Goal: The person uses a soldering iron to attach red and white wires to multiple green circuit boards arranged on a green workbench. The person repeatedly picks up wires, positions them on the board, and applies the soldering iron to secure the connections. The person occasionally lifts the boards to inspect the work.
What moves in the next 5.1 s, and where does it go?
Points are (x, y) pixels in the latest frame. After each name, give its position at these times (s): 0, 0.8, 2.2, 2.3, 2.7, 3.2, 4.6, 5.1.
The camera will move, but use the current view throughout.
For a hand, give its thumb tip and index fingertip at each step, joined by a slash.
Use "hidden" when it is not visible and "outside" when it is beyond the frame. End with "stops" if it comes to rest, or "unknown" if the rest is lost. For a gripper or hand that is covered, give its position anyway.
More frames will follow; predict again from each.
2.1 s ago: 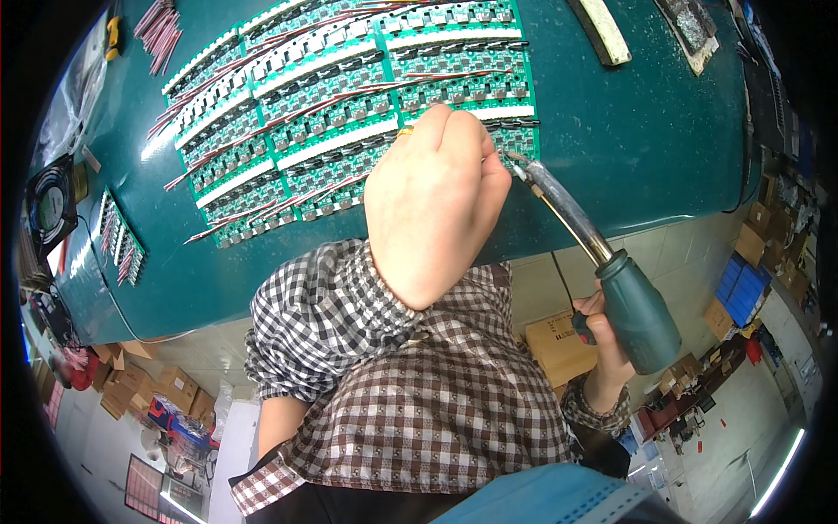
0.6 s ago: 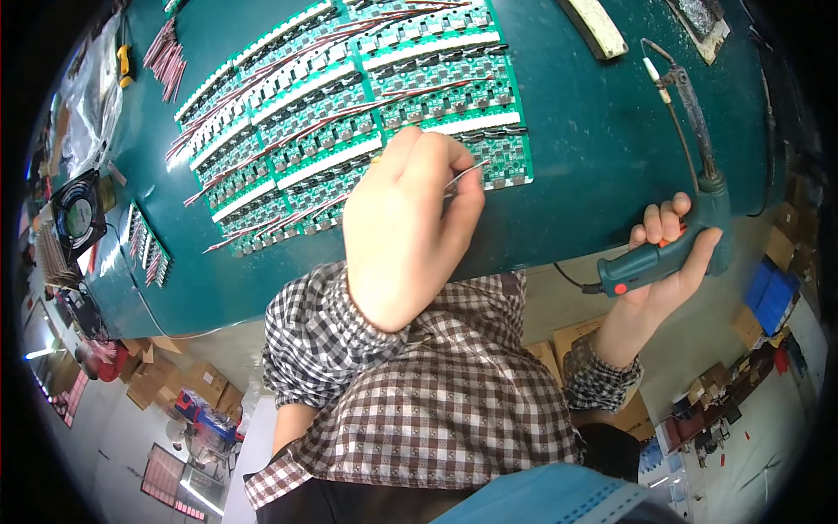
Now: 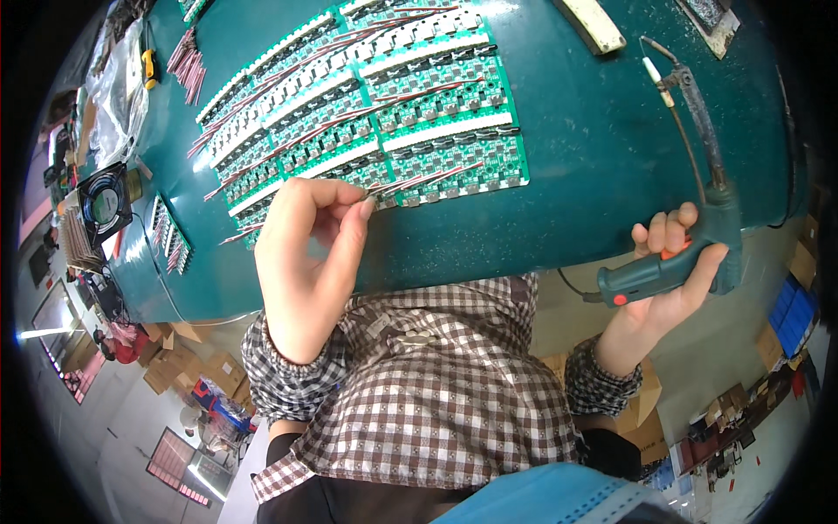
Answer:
dark green soldering gun: (717, 225) (675, 264) hidden (807, 186) (787, 243) (748, 242) (712, 257) (714, 289)
red and white wire: (426, 179) hidden (495, 168) (495, 168) (495, 168) hidden hidden hidden
red and white wire: hidden hidden hidden hidden (242, 80) (508, 180) (430, 178) (491, 174)
left hand: (362, 209)/(353, 202) (417, 87)/(454, 84) (220, 70)/(214, 78) (217, 73)/(210, 80) (218, 93)/(234, 74) (486, 200)/(496, 196) (462, 175)/(457, 166) (498, 170)/(491, 164)
right hand: (730, 254)/(686, 210) (653, 328)/(621, 244) (812, 194)/(806, 177) (793, 175)/(788, 163) (792, 260)/(768, 225) (755, 274)/(717, 236) (689, 284)/(674, 227) (694, 327)/(691, 261)

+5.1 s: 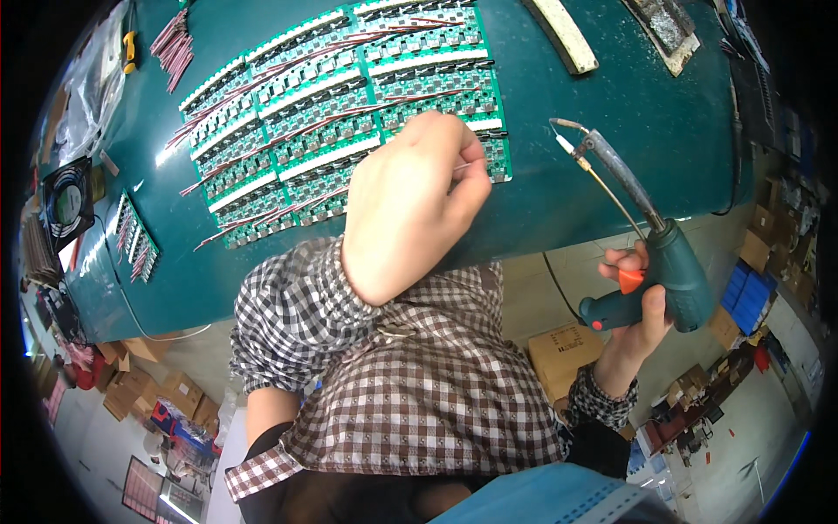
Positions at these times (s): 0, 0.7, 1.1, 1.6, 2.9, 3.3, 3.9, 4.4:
dark green soldering gun: (669, 255) (643, 265) (636, 262) (633, 269) (631, 271) (631, 271) (633, 271) (773, 206)
right hand: (656, 289)/(645, 237) (630, 297)/(617, 254) (615, 294)/(609, 257) (608, 301)/(605, 259) (599, 302)/(602, 262) (603, 302)/(604, 261) (610, 300)/(606, 263) (752, 199)/(750, 180)

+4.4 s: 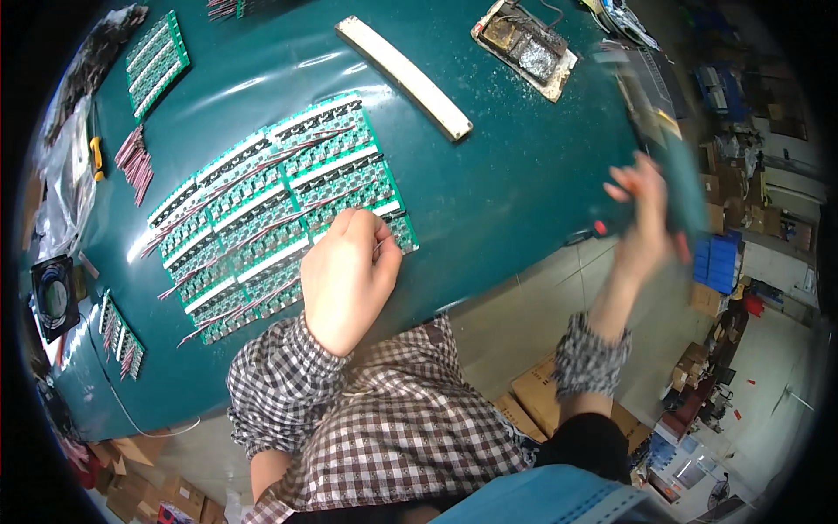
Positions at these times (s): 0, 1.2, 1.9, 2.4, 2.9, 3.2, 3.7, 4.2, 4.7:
dark green soldering gun: (673, 170) (561, 291) (545, 295) (549, 297) stops
right hand: (646, 176)/(644, 159) (538, 327)/(532, 293) (521, 331)/(523, 295) (512, 341)/(538, 286) (513, 341)/(537, 287) (522, 330)/(526, 294) (526, 329)/(528, 295) (515, 339)/(531, 294) (512, 344)/(536, 292)

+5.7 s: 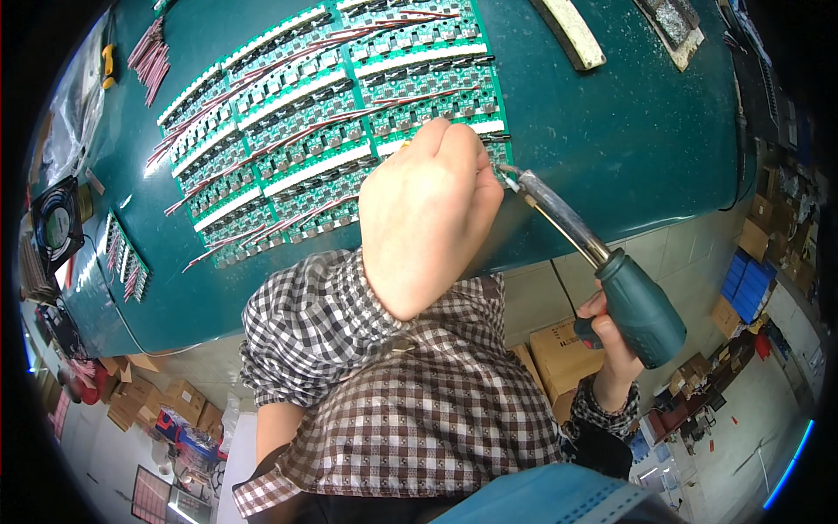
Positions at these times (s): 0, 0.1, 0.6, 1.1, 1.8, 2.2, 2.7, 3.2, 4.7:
dark green soldering gun: (628, 286) (629, 285) (633, 288) (682, 239) (713, 134) (714, 133) (734, 147) stops
green circuit board panel: (426, 81) (426, 81) (426, 81) (426, 81) (413, 100) (447, 83) outside (704, 90) (637, 25)
left hand: (477, 168)/(471, 165) (475, 168)/(469, 165) (476, 169)/(470, 165) (461, 190)/(458, 168) (392, 33)/outside (420, 8)/outside unknown
right hand: (581, 323)/(618, 270) (579, 323)/(618, 272) (583, 324)/(614, 280) (687, 259)/(653, 231) (725, 126)/(699, 110) (721, 133)/(683, 161) (781, 223)/(778, 145) unknown

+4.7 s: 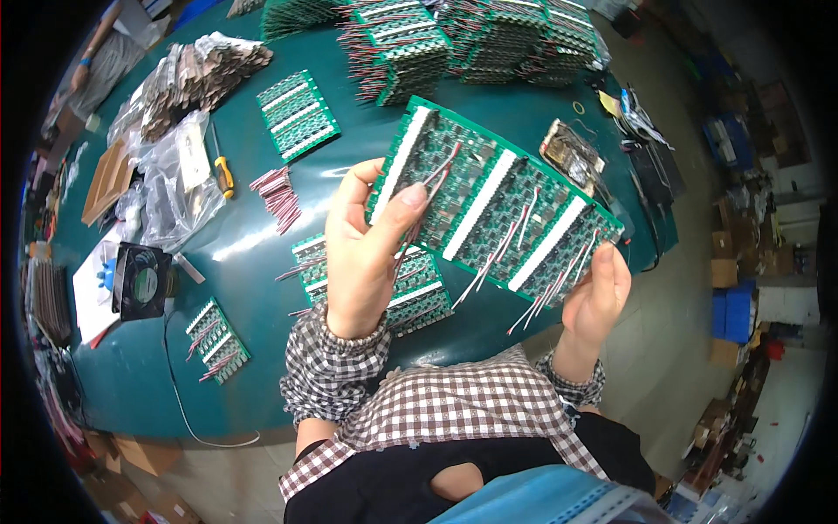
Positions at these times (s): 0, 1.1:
left hand: (416, 188)/(402, 164) (378, 279)/(364, 261)
right hand: (604, 241)/(588, 268) (463, 252)/(471, 238)

